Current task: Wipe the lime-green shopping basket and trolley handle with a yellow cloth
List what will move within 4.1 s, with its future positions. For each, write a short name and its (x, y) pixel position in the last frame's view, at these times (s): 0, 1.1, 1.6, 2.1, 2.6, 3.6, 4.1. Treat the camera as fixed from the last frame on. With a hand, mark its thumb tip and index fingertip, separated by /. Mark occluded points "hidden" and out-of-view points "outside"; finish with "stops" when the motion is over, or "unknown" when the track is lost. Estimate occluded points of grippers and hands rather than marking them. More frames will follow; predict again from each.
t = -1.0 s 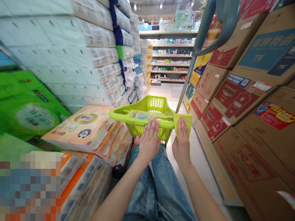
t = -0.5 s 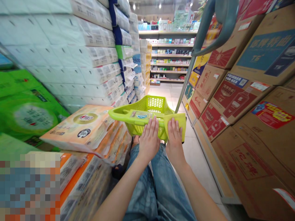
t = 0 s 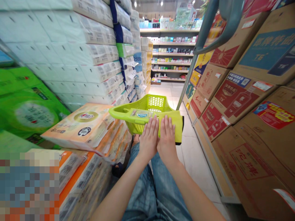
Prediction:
yellow cleaning cloth: (171, 125) (174, 125) (171, 126) (181, 124) (171, 127) (176, 126) (172, 125)
right hand: (162, 135)/(163, 117) (170, 138)/(166, 121) (164, 137)/(162, 119) (179, 139)/(177, 120) (163, 138)/(161, 121) (173, 139)/(169, 121) (163, 136)/(161, 119)

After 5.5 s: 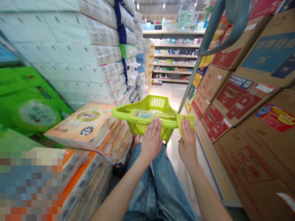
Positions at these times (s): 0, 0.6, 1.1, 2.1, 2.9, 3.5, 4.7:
yellow cleaning cloth: (186, 125) (177, 127) (173, 128) (174, 127) (173, 127) (184, 125) (183, 127)
right hand: (183, 140)/(183, 119) (172, 141)/(168, 124) (166, 139)/(163, 121) (167, 139)/(163, 122) (166, 139)/(162, 121) (179, 140)/(176, 120) (181, 142)/(177, 123)

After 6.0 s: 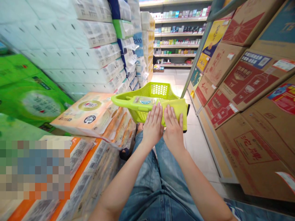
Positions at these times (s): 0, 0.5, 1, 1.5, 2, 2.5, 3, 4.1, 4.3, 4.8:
yellow cleaning cloth: (176, 112) (181, 114) (192, 111) (175, 114) (186, 112) (187, 112) (175, 113) (189, 113) (191, 115) (183, 114)
right hand: (168, 126)/(163, 108) (172, 125)/(172, 105) (186, 127)/(187, 106) (167, 127)/(163, 109) (178, 125)/(178, 105) (182, 127)/(181, 107) (166, 126)/(163, 108) (185, 128)/(180, 109) (185, 128)/(183, 108) (177, 129)/(172, 111)

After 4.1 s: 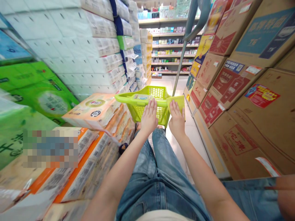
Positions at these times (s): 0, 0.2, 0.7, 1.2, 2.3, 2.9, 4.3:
yellow cleaning cloth: (176, 105) (178, 107) (172, 106) (167, 106) (173, 106) (168, 106) (165, 107)
right hand: (174, 118)/(170, 102) (174, 117)/(172, 101) (168, 119)/(163, 104) (159, 115)/(157, 102) (170, 117)/(166, 103) (162, 118)/(158, 103) (158, 117)/(157, 102)

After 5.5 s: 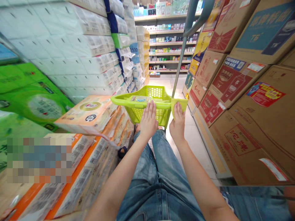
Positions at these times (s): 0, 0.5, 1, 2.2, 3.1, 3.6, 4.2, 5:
yellow cleaning cloth: (179, 107) (168, 110) (173, 109) (174, 108) (180, 105) (171, 109) (167, 109) (168, 108)
right hand: (175, 120)/(174, 103) (161, 121)/(157, 106) (167, 119)/(165, 103) (171, 120)/(167, 105) (177, 119)/(176, 102) (167, 121)/(161, 107) (159, 120)/(154, 106) (162, 120)/(156, 106)

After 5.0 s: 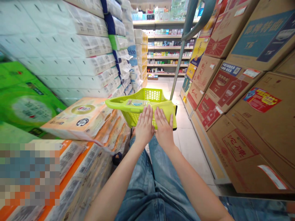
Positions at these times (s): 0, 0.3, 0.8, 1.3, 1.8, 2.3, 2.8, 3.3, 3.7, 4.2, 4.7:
yellow cleaning cloth: (166, 113) (176, 109) (167, 112) (163, 115) (175, 110) (169, 112) (164, 112) (177, 109) (166, 113) (167, 114) (178, 110)
right hand: (159, 126)/(153, 110) (173, 124)/(171, 105) (161, 125)/(155, 109) (156, 125)/(151, 109) (168, 123)/(168, 105) (164, 125)/(159, 108) (156, 123)/(151, 107) (173, 123)/(172, 105) (160, 127)/(154, 110) (159, 125)/(156, 108) (173, 125)/(173, 107)

